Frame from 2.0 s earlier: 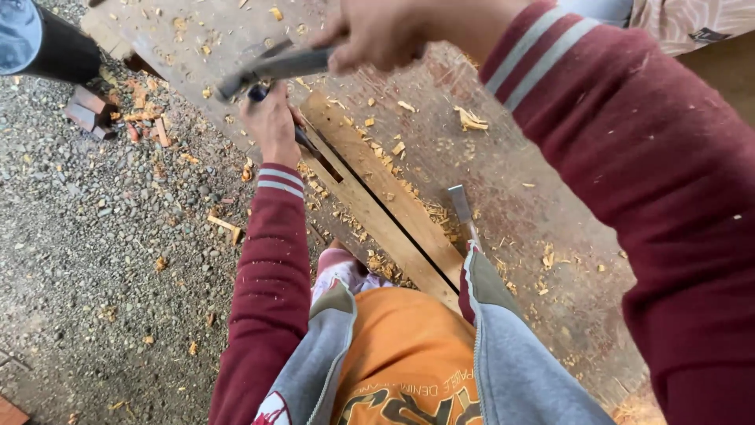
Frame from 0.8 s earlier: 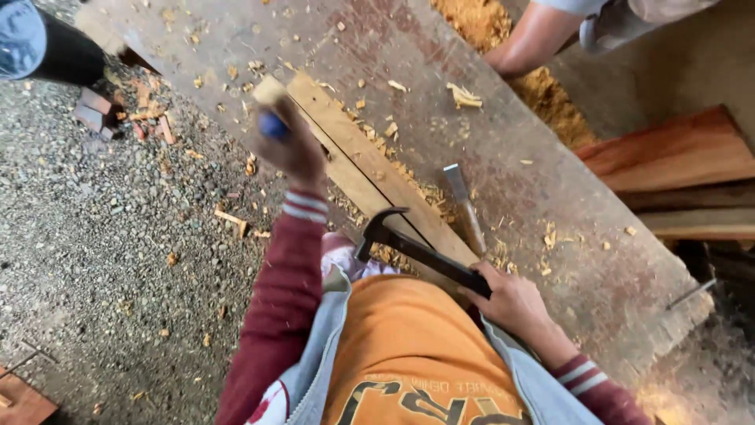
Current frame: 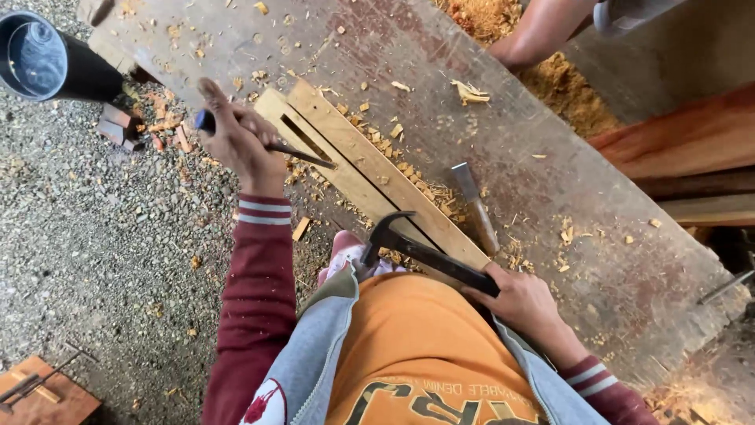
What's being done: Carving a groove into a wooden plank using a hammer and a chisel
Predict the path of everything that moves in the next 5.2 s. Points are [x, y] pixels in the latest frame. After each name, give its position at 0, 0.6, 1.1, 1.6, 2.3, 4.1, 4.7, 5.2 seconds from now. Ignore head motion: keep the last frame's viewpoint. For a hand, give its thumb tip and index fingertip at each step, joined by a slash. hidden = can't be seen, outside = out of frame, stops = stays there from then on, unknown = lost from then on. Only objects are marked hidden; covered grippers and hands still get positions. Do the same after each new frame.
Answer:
black claw hammer: [425, 255] [425, 255] [426, 257] [436, 220] [417, 214] [452, 196] [476, 223] [453, 230]
narrow chisel with blue handle: [265, 143] [269, 155] [275, 157] [280, 154] [266, 165] [285, 138] [306, 175] [245, 113]
left hand: [204, 92]/[240, 119] [194, 113]/[238, 132] [215, 119]/[250, 136] [229, 114]/[258, 127] [193, 134]/[229, 143] [280, 116]/[290, 126] [345, 162]/[324, 167] [155, 88]/[217, 94]
right hand: [466, 291]/[490, 285] [468, 293]/[489, 283] [469, 294]/[489, 285] [480, 274]/[490, 264] [462, 266]/[474, 255] [476, 261]/[503, 280] [486, 274]/[492, 290] [474, 280]/[492, 284]

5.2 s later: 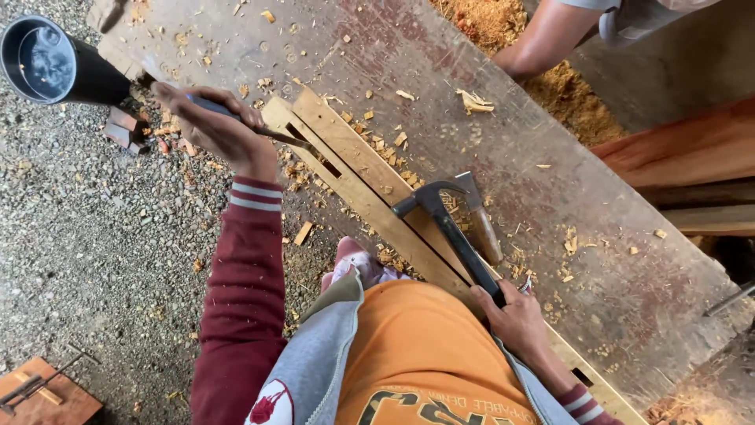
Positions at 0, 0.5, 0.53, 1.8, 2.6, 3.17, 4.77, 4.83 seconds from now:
narrow chisel with blue handle: [248, 124] [266, 113] [270, 115] [262, 120] [289, 121] [255, 123] [271, 112] [275, 113]
left hand: [159, 100]/[220, 105] [211, 60]/[238, 80] [215, 62]/[241, 77] [225, 68]/[240, 90] [229, 84]/[272, 98] [156, 52]/[209, 89] [253, 75]/[251, 86] [255, 74]/[258, 86]
right hand: [477, 290]/[494, 293] [476, 287]/[497, 281] [476, 287]/[495, 284] [476, 279]/[497, 301] [478, 281]/[496, 299] [476, 274]/[498, 300] unknown

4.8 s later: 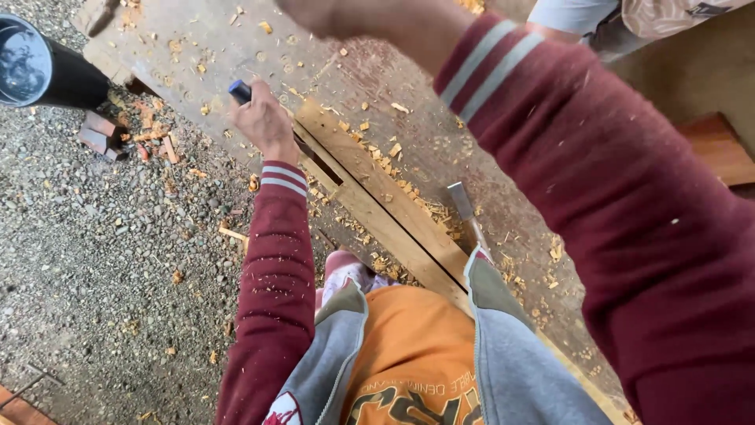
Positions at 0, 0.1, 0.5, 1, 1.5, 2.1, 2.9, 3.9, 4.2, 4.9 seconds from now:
black claw hammer: hidden hidden hidden [297, 56] [455, 141] [441, 254] [441, 253] [442, 254] [424, 202] [318, 244]
narrow chisel with blue handle: [275, 122] [278, 123] [284, 126] [286, 130] [291, 124] [286, 128] [304, 157] [287, 168] [311, 182] [313, 184]
left hand: [258, 84]/[256, 95] [259, 83]/[262, 96] [266, 88]/[271, 99] [277, 92]/[275, 104] [230, 87]/[266, 96] [219, 66]/[251, 99] [274, 123]/[295, 140] [233, 127]/[268, 157] [308, 149]/[316, 167] [326, 156]/[330, 181]

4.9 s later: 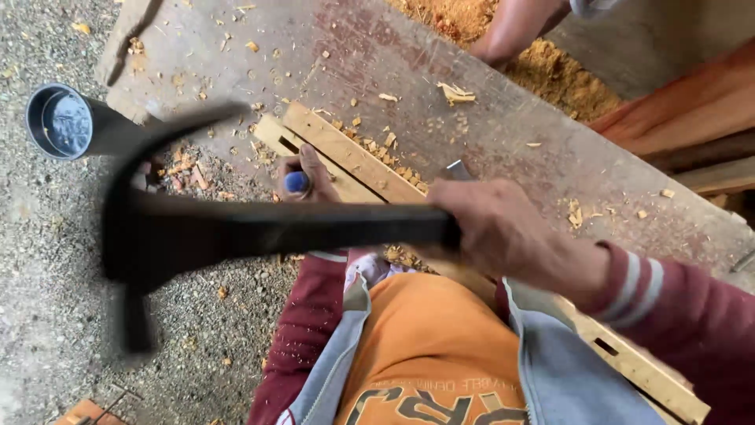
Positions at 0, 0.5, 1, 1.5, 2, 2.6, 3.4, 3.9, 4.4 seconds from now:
black claw hammer: [283, 228] [446, 191] [461, 235] [470, 243] [462, 243] [446, 238] [452, 242] [459, 246] [567, 191]
narrow chisel with blue handle: [297, 179] [273, 142] [344, 192] [271, 142] [186, 124] [382, 131] [372, 141] stops
left hand: [303, 150]/[313, 174] [251, 108]/[259, 126] [348, 174]/[349, 190] [241, 88]/[241, 115] [208, 96]/[206, 95] [398, 141]/[396, 133] [299, 120]/[237, 97] [295, 136]/[248, 109] [387, 255]/[407, 227]
right hand: [414, 236]/[440, 228] [476, 239]/[501, 252] [491, 275]/[505, 280] [493, 274]/[511, 271] [491, 268]/[501, 249] [487, 271]/[504, 266] [479, 293]/[490, 253] [486, 291]/[492, 274] [556, 244]/[568, 261]

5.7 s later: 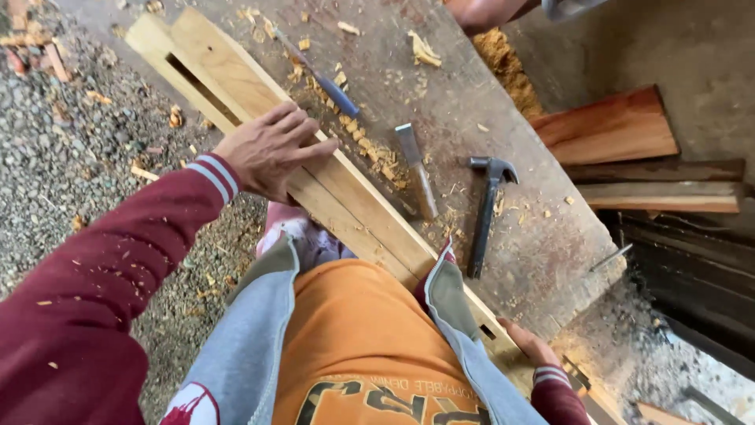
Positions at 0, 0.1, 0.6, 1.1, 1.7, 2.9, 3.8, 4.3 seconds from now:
black claw hammer: [486, 215] [486, 215] [486, 215] [487, 205] [486, 204] [490, 213] [457, 135] outside
wide chisel with wooden handle: [416, 170] [416, 170] [416, 170] [416, 170] [416, 170] [446, 176] [88, 25] [100, 26]
long wooden plank with carved groove: [348, 224] [352, 228] [337, 226] [323, 206] stops
long plain wooden plank: [372, 207] [375, 210] [362, 213] [335, 185] stops
left hand: [293, 208]/[338, 141] [294, 199]/[335, 142] [305, 232]/[341, 144] [325, 203]/[318, 156] [394, 142]/[401, 121] [445, 219]/[457, 218] outside outside
right hand: [498, 318]/[501, 321] [497, 316]/[503, 324] [505, 274]/[510, 277] [469, 250]/[480, 252] [468, 253]/[480, 255] [475, 257]/[481, 262] [448, 212]/[458, 225] [337, 165]/[338, 137]

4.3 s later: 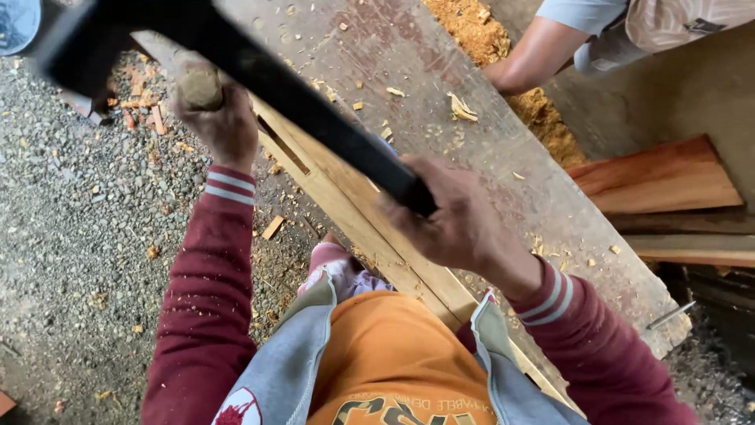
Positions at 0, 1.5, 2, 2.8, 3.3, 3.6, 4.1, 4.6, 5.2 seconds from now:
black claw hammer: [265, 83] [304, 106] [292, 141] [274, 133] [342, 153] [340, 152] [368, 149] [278, 166] [358, 163]
wide chisel with wooden handle: [212, 100] [226, 110] [235, 144] [246, 141] [252, 139] [245, 140] [232, 115] [288, 145] [255, 138]
left hand: [229, 76]/[186, 83] [232, 90]/[208, 98] [253, 106]/[250, 116] [256, 98]/[239, 104] [268, 127]/[249, 118] [256, 118]/[219, 118] [261, 134]/[232, 140] [290, 128]/[299, 142] [256, 113]/[241, 118]
right hand: [386, 201]/[388, 180] [382, 206]/[397, 189] [366, 198]/[382, 165] [387, 230]/[411, 213] [400, 215]/[428, 223] [409, 228]/[428, 235] [432, 232]/[441, 231] [407, 252]/[423, 221] [424, 239]/[441, 236]

